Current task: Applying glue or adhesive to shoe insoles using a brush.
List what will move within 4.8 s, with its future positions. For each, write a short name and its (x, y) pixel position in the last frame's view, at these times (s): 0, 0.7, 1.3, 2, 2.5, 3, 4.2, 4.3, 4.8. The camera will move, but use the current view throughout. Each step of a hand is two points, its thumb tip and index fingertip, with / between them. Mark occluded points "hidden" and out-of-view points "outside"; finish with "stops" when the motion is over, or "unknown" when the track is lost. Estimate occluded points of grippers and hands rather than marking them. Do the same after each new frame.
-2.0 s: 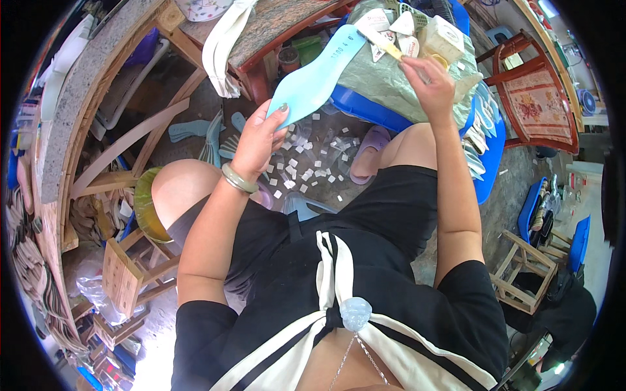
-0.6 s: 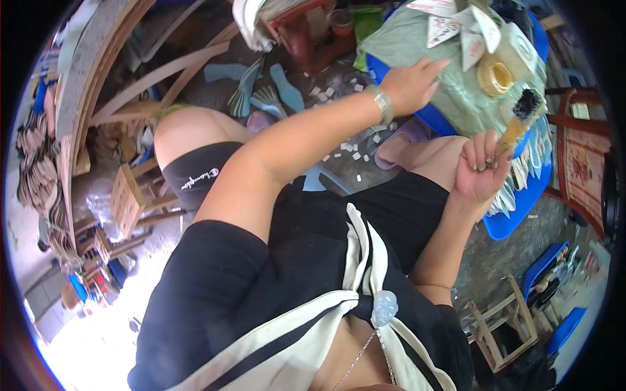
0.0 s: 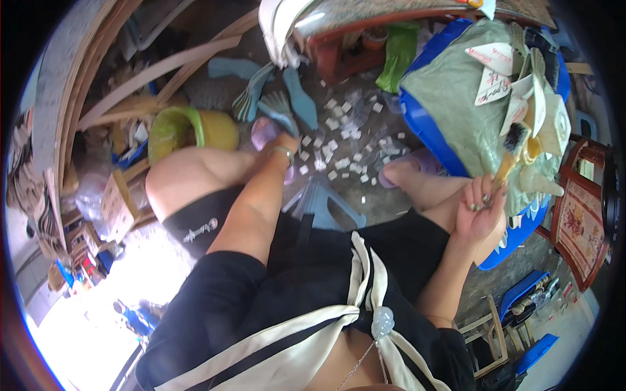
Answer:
wooden glue brush: (509, 159) (504, 144) (476, 127) (392, 93) (379, 99) (359, 110) (367, 120) (351, 119) (323, 125)
bundle of olive and white insoles: (279, 110) (277, 116) (299, 212) (301, 179) (300, 184) (305, 166) (302, 183) (302, 182) (306, 187)
left hand: (301, 139)/(287, 139) (298, 126)/(296, 128) (300, 225)/(298, 209) (296, 165)/(298, 117) (306, 183)/(295, 113) (310, 161)/(287, 107) (283, 150)/(314, 140) (286, 151)/(315, 143) (290, 151)/(313, 148)
right hand: (506, 189)/(497, 176) (493, 167)/(483, 149) (434, 117)/(418, 91) (347, 127)/(340, 84) (347, 129)/(339, 89) (331, 143)/(330, 109) (340, 164)/(343, 161) (340, 163)/(340, 160) (344, 157)/(346, 153)

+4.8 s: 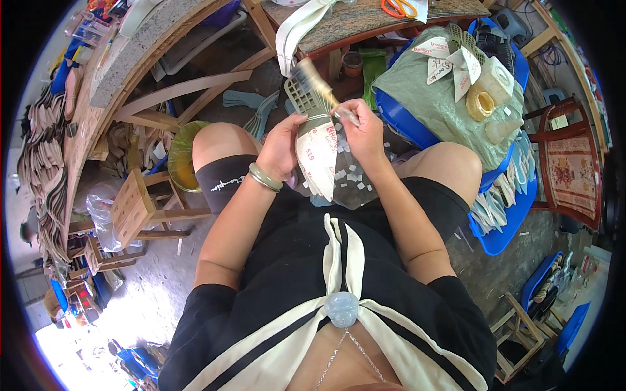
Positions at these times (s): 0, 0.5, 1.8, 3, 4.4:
wooden glue brush: (323, 91) (389, 84) (363, 96) (309, 92) (342, 109)
bundle of olive and white insoles: (315, 129) (313, 130) (256, 100) (281, 109) (297, 106)
left hand: (302, 116)/(318, 115) (301, 119)/(317, 115) (246, 97)/(251, 89) (277, 105)/(291, 99) (283, 109)/(284, 100)
right hand: (339, 112)/(340, 109) (370, 97)/(366, 83) (344, 122)/(339, 124) (307, 120)/(304, 97) (332, 139)/(332, 114)

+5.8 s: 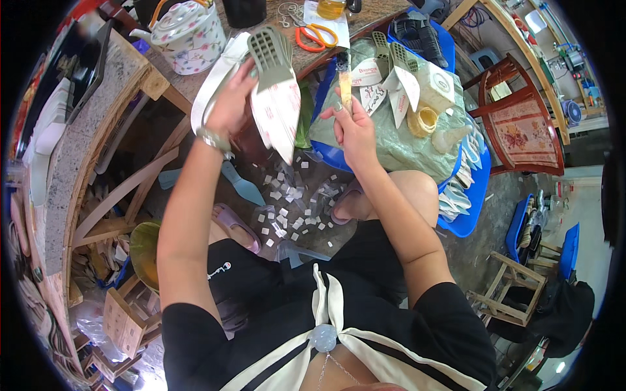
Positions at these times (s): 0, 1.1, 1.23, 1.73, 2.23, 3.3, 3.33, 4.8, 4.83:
wooden glue brush: (345, 84) (390, 111) (385, 110) (383, 109) (364, 135) (361, 151) (361, 150) (438, 125) (438, 124)
bundle of olive and white insoles: (275, 86) (265, 56) stops
blue-backed olive and white insole: hidden (290, 96) (292, 127) (310, 156) (294, 168) (300, 196) (303, 198) (312, 161) (317, 159)
left hand: (256, 76)/(259, 61) (284, 87)/(290, 65) (282, 86)/(289, 67) (302, 157)/(306, 149) (283, 178)/(280, 164) (299, 201)/(288, 192) (300, 202)/(289, 193) (291, 189)/(296, 175) (295, 186)/(299, 171)
right hand: (341, 107)/(339, 90) (390, 131)/(386, 122) (383, 131)/(381, 121) (394, 136)/(388, 121) (380, 147)/(374, 141) (383, 165)/(382, 154) (382, 166)/(381, 154) (447, 134)/(445, 131) (445, 131)/(443, 129)

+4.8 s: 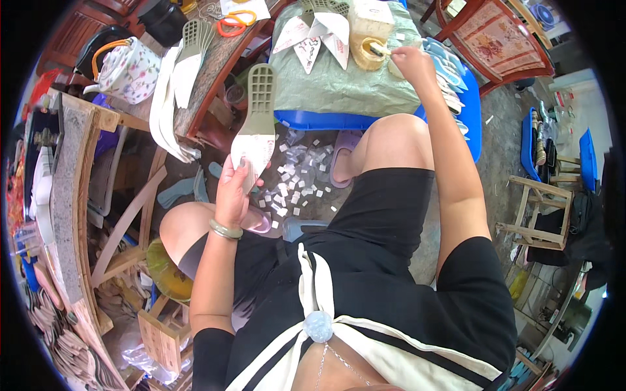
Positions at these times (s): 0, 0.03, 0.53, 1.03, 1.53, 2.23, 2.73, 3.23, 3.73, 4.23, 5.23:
wooden glue brush: (384, 50) (385, 49) (382, 53) (308, 130) (312, 86) (264, 154) (314, 98) (284, 56) (254, 141) (296, 69) (381, 56)
blue-backed olive and white insole: (256, 127) (260, 124) (274, 120) (266, 116) (260, 133) (263, 133) (258, 130) (243, 121) (234, 125) (253, 124) (242, 122)
left hand: (245, 160)/(248, 146) (247, 156)/(250, 142) (260, 145)/(263, 134) (255, 141)/(257, 131) (242, 159)/(246, 149) (255, 165)/(249, 163) (241, 165)/(239, 161) (221, 156)/(235, 159) (222, 159)/(236, 160) (243, 167)/(252, 164) (234, 152)/(244, 151)
right hand: (397, 55)/(396, 54) (395, 53)/(393, 52) (395, 59)/(394, 58) (334, 144)/(327, 135) (330, 97)/(327, 88) (289, 161)/(283, 154) (332, 100)/(330, 95) (312, 69)/(306, 59) (283, 148)/(273, 142) (316, 80)/(312, 72) (393, 66)/(392, 65)

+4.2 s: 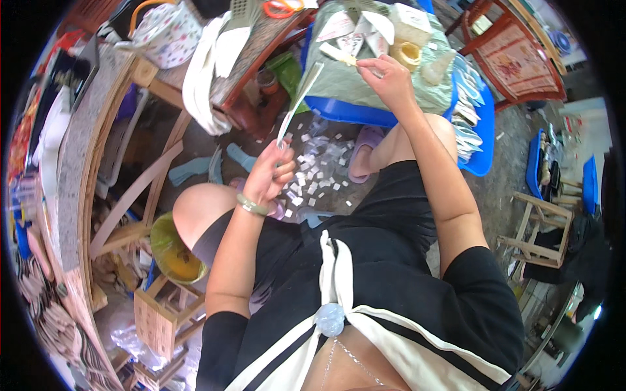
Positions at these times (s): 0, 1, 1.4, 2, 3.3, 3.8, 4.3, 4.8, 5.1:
wooden glue brush: (345, 58) (416, 61) (357, 108) (330, 85) (343, 79) (314, 140) (345, 129) (447, 103) (457, 104)
blue-backed olive and white insole: (296, 103) (283, 100) (275, 105) (278, 114) (288, 120) (280, 112) (274, 68) (361, 25) (370, 22)
left hand: (281, 144)/(289, 142) (272, 129)/(279, 130) (269, 132)/(277, 134) (270, 143)/(276, 144) (277, 146)/(281, 142) (266, 140)/(275, 139) (262, 114)/(258, 108) (360, 18)/(365, 7) (345, 37)/(353, 16)
right hand: (363, 71)/(360, 64) (426, 71)/(425, 71) (377, 124)/(373, 116) (348, 96)/(345, 89) (359, 90)/(357, 84) (339, 148)/(332, 142) (367, 140)/(359, 134) (456, 118)/(444, 117) (463, 121)/(454, 116)

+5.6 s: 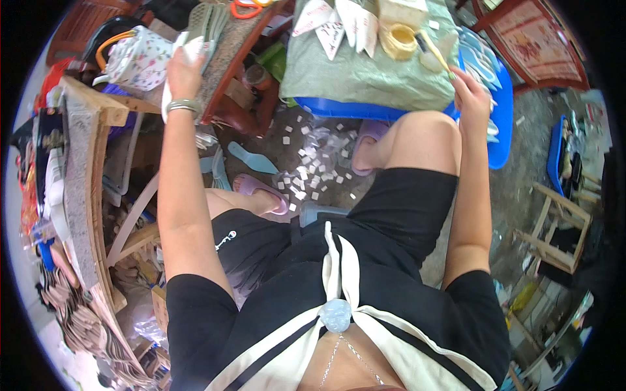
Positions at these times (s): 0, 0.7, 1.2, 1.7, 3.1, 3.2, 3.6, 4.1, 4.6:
wooden glue brush: (436, 55) (410, 37) (335, 123) (314, 103) (328, 108) (327, 122) (300, 80) (271, 168) (414, 39)
blue-backed olive and white insole: (195, 41) (254, 135) (259, 139) (261, 151) (275, 143) (264, 142) (253, 134) (251, 135) (279, 171)
left hand: (204, 56)/(184, 50) (236, 156)/(248, 148) (246, 158)/(256, 148) (245, 176)/(251, 164) (268, 183)/(268, 177) (255, 175)/(257, 166) (236, 172)/(246, 170) (244, 167)/(250, 162) (280, 192)/(262, 167)
right hand: (454, 80)/(449, 72) (422, 41)/(420, 38) (364, 143)/(355, 133) (336, 113)/(332, 105) (350, 114)/(347, 109) (352, 127)/(346, 121) (326, 94)/(319, 86) (299, 179)/(291, 171) (426, 43)/(427, 39)

